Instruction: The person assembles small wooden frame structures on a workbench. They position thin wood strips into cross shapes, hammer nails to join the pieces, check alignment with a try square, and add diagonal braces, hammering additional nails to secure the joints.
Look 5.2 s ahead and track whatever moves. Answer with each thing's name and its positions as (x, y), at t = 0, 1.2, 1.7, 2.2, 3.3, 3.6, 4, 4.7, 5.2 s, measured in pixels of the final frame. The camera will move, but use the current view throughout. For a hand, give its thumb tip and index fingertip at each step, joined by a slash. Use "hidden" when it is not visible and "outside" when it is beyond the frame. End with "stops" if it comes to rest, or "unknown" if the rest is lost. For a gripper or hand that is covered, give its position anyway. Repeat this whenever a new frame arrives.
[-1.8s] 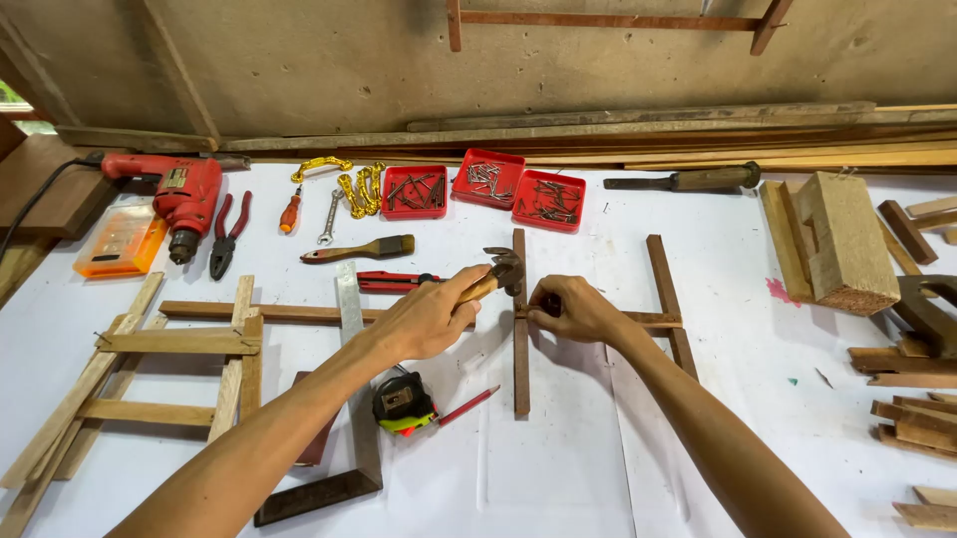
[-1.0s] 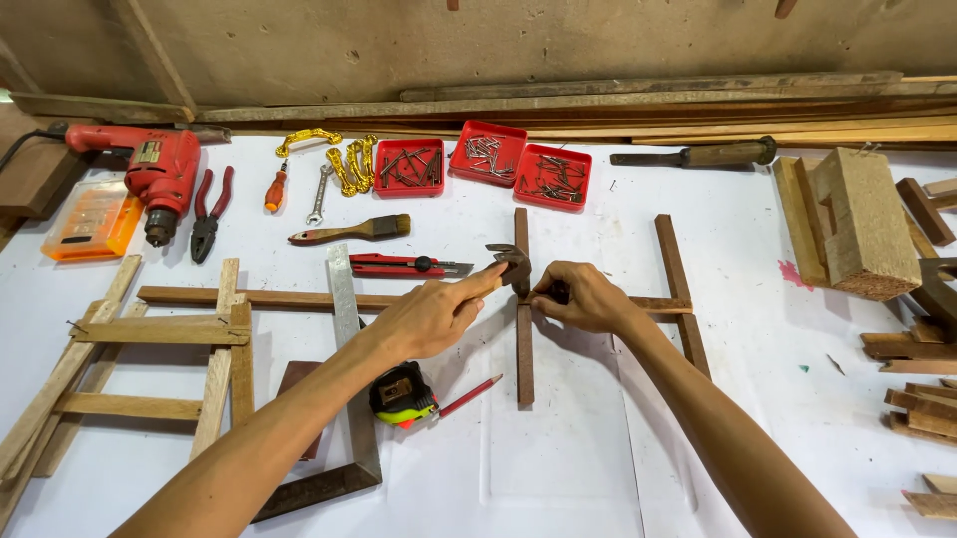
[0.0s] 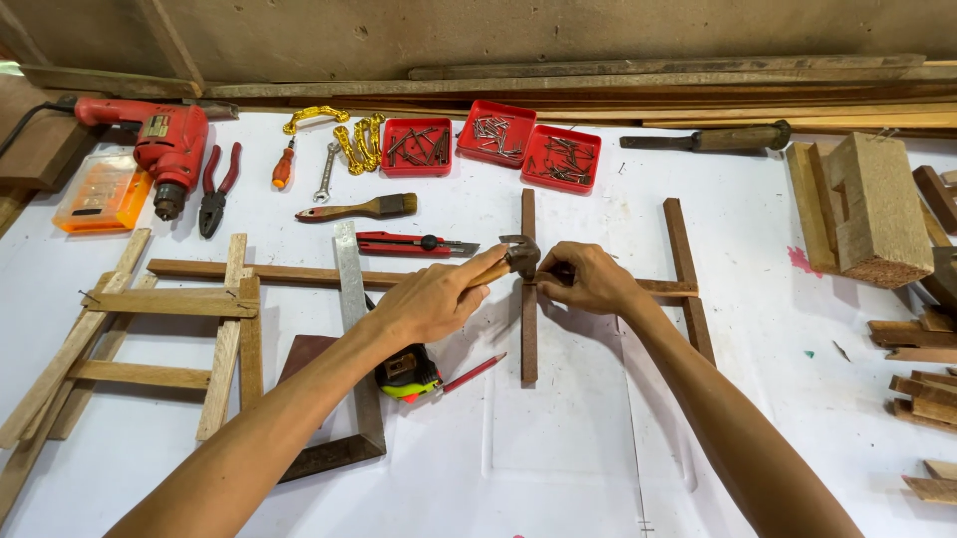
claw hammer with wooden handle: (467, 284) (411, 260) (411, 260) (411, 260) (440, 281) (444, 278) (444, 288) (443, 273) (448, 269)
left hand: (485, 290)/(500, 246) (539, 320)/(516, 282) (524, 266)/(524, 295) (507, 266)/(497, 272) (523, 262)/(509, 258) (520, 257)/(511, 250) (516, 267)/(507, 258) (513, 252)/(501, 251) (522, 250)/(512, 239)

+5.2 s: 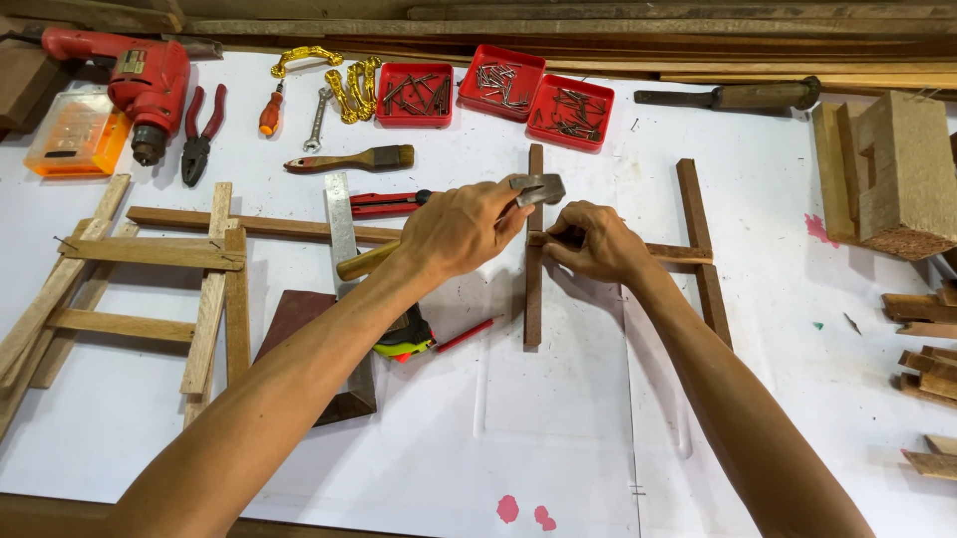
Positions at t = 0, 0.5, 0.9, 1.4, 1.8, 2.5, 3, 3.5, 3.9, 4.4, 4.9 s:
claw hammer with wooden handle: (449, 229) (450, 232) (428, 255) (402, 231) (407, 223) stops
dark wooden side strip: (534, 247) (534, 247) (534, 247) (534, 247) (538, 243) (549, 229) (543, 247) (538, 244) stops
dark wooden side strip: (703, 253) (703, 253) (703, 253) (703, 253) (703, 253) (703, 253) (703, 253) (703, 253) (737, 264) (728, 261) (709, 257)
left hand: (529, 211)/(519, 198) (530, 216)/(526, 193) (506, 238)/(493, 232) (480, 221)/(467, 203) (558, 286)/(520, 274) (524, 207)/(535, 225) (519, 221)/(526, 218) (569, 267)/(560, 244) (671, 284)/(673, 258) (685, 261)/(687, 242) (685, 257)/(683, 240)
right hand: (549, 250)/(558, 240) (551, 251)/(558, 240) (551, 249)/(560, 240) (557, 247)/(556, 233) (558, 245)/(556, 232) (566, 240)/(565, 227) (560, 254)/(559, 239) (604, 268)/(600, 237) (710, 280)/(724, 238) (716, 278)/(729, 248) (701, 272)/(720, 244)

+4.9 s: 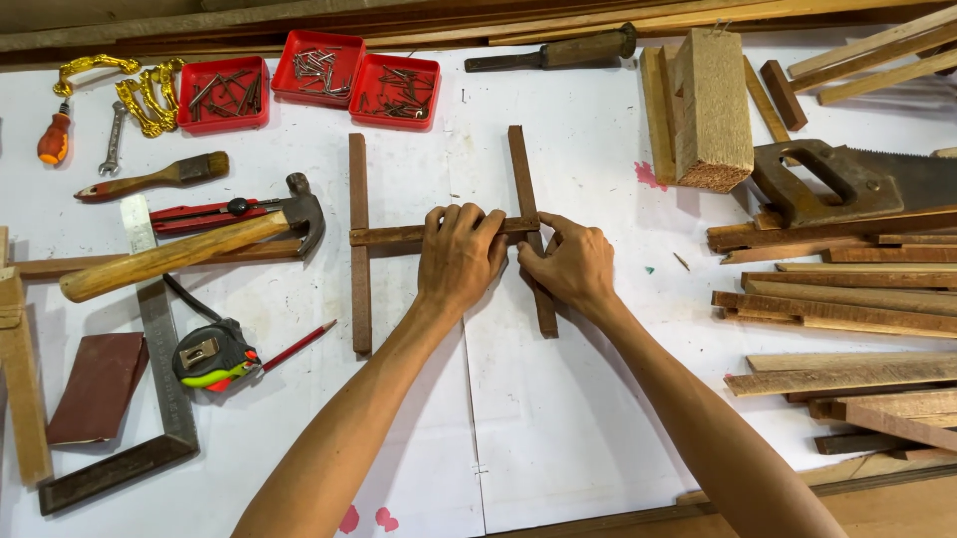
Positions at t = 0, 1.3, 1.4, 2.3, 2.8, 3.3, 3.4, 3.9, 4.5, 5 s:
small metal nail: hidden hidden hidden hidden hidden hidden (352, 106) (350, 109) (411, 185) (530, 228)
left hand: (503, 237)/(498, 219) (497, 255)/(498, 224) (499, 275)/(493, 231) (361, 209)/(358, 193) (342, 105)/(341, 104) (341, 102)/(348, 98) (343, 103)/(348, 100) (342, 120)/(346, 107) (410, 201)/(408, 186) (522, 240)/(523, 223)
right hand: (523, 248)/(542, 216) (519, 253)/(541, 234) (514, 265)/(541, 242) (433, 158)/(435, 121) (383, 116)/(385, 102) (366, 116)/(364, 103) (362, 114)/(366, 102) (356, 117)/(366, 111) (419, 192)/(423, 181) (555, 212)/(559, 201)

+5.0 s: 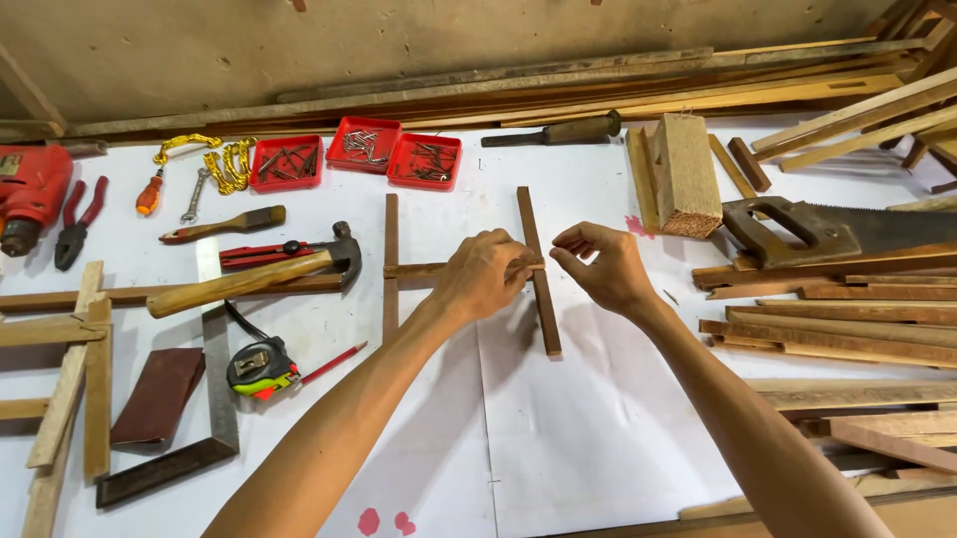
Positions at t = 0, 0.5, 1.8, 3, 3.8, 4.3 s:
left hand: (528, 274)/(528, 262) (517, 262)/(524, 257) (528, 249)/(532, 245) (533, 252)/(531, 254) stops
right hand: (555, 252)/(557, 244) (546, 250)/(544, 248) (538, 283)/(534, 246) (535, 283)/(531, 244) (538, 274)/(531, 242) (536, 262)/(533, 253)

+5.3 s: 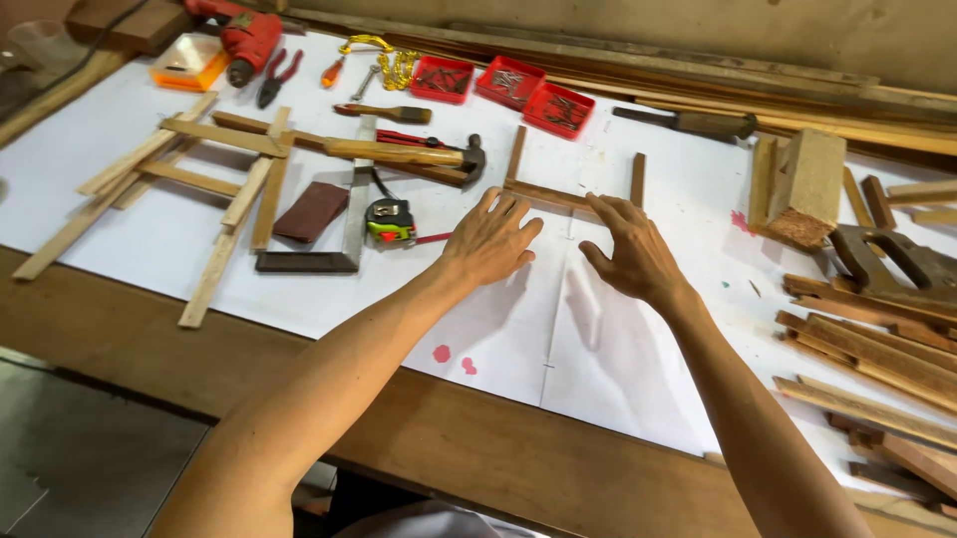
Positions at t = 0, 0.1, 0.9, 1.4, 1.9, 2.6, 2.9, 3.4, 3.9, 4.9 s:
claw hammer with wooden handle: (407, 154) (407, 154) (391, 141) (394, 142) (395, 122) (554, 209) (562, 184) (589, 158) (587, 160) (600, 149)
dark wooden side strip: (636, 212) (636, 212) (636, 212) (636, 212) (636, 212) (636, 212) (636, 212) (621, 235) (617, 231) (617, 225)
left hand: (530, 256)/(529, 227) (504, 249)/(502, 218) (416, 149)/(405, 119) (420, 155)/(404, 138) (430, 145)/(411, 116) (581, 231)/(581, 209) (596, 205)/(588, 186) (624, 171)/(615, 162) (623, 172)/(630, 157) (628, 159)/(638, 130)
right hand: (583, 247)/(591, 192) (554, 241)/(556, 188) (451, 180)/(438, 118) (455, 174)/(447, 141) (465, 175)/(470, 136) (618, 273)/(624, 231) (657, 242)/(668, 173) (622, 238)/(637, 183) (615, 241)/(632, 187) (612, 238)/(626, 181)

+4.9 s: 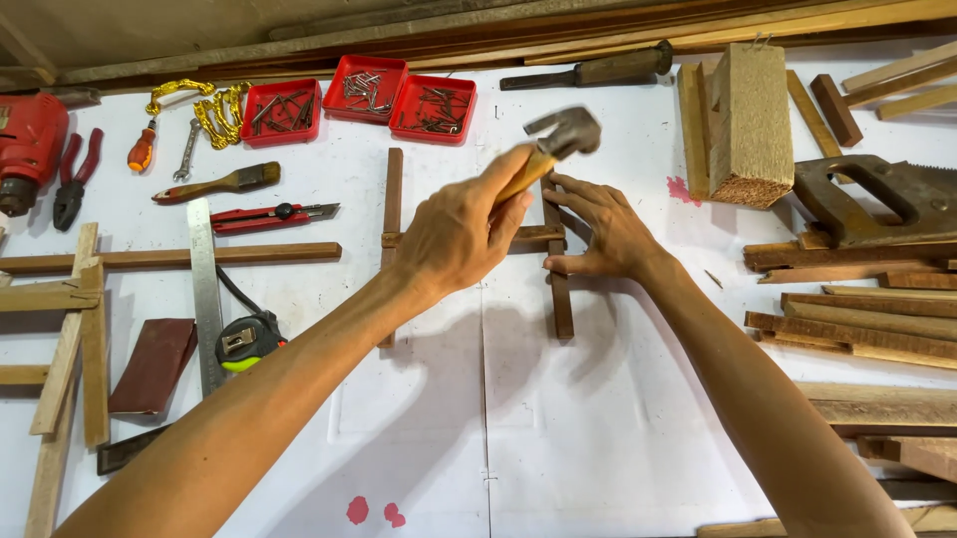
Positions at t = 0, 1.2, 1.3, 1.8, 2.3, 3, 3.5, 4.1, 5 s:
claw hammer with wooden handle: (487, 203) (480, 242) (477, 250) (494, 182) (473, 249) (469, 221) (385, 286) (175, 309) (171, 328)
left hand: (529, 205)/(531, 159) (520, 218)/(520, 191) (509, 241)/(499, 238) (528, 179)/(522, 147) (503, 246)/(487, 244) (512, 207)/(493, 202) (440, 269)/(420, 260) (232, 294)/(231, 275) (427, 297)/(418, 271)
right hand: (550, 271)/(548, 193) (551, 261)/(548, 186) (551, 262)/(550, 189) (549, 263)/(544, 183) (549, 265)/(548, 196) (545, 264)/(545, 183) (504, 265)/(490, 183) (326, 293)/(295, 221) (495, 268)/(479, 204)

